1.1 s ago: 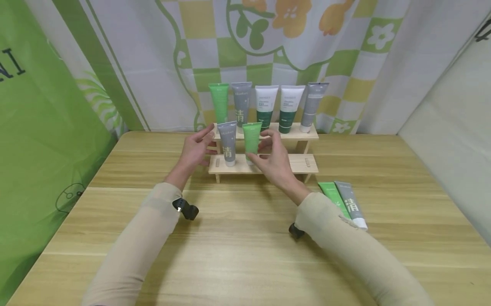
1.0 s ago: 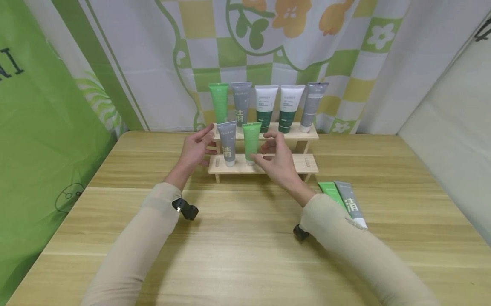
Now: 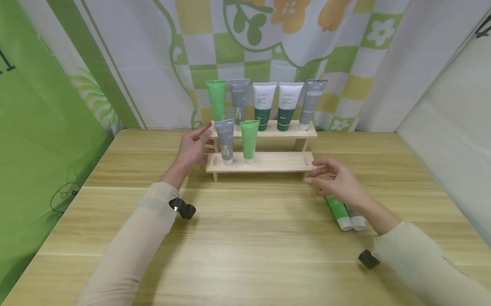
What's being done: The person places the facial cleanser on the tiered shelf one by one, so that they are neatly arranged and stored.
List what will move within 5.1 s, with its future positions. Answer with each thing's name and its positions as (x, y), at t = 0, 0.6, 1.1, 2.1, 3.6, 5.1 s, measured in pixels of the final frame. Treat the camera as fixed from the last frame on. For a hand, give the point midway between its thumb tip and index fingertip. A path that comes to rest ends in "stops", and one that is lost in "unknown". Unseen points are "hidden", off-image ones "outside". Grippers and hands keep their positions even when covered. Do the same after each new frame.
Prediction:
gray cleanser tube with white cap: (355, 215) (355, 215) (355, 215) (348, 204) (347, 203) (304, 173)
right hand: (311, 171) (340, 184) (350, 189) (350, 195) (348, 196) (309, 162)

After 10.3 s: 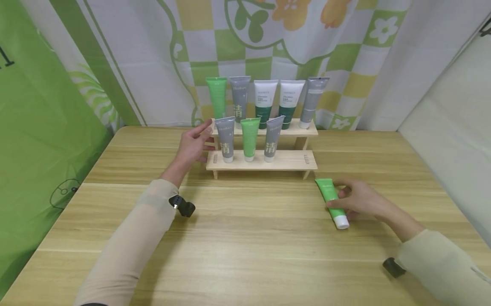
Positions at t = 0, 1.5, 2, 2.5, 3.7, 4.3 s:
green cleanser tube with white cap: (332, 203) (330, 191) (318, 170) (306, 151) (296, 139) (295, 139)
right hand: (332, 193) (330, 181) (321, 163) (310, 145) (300, 138) unknown

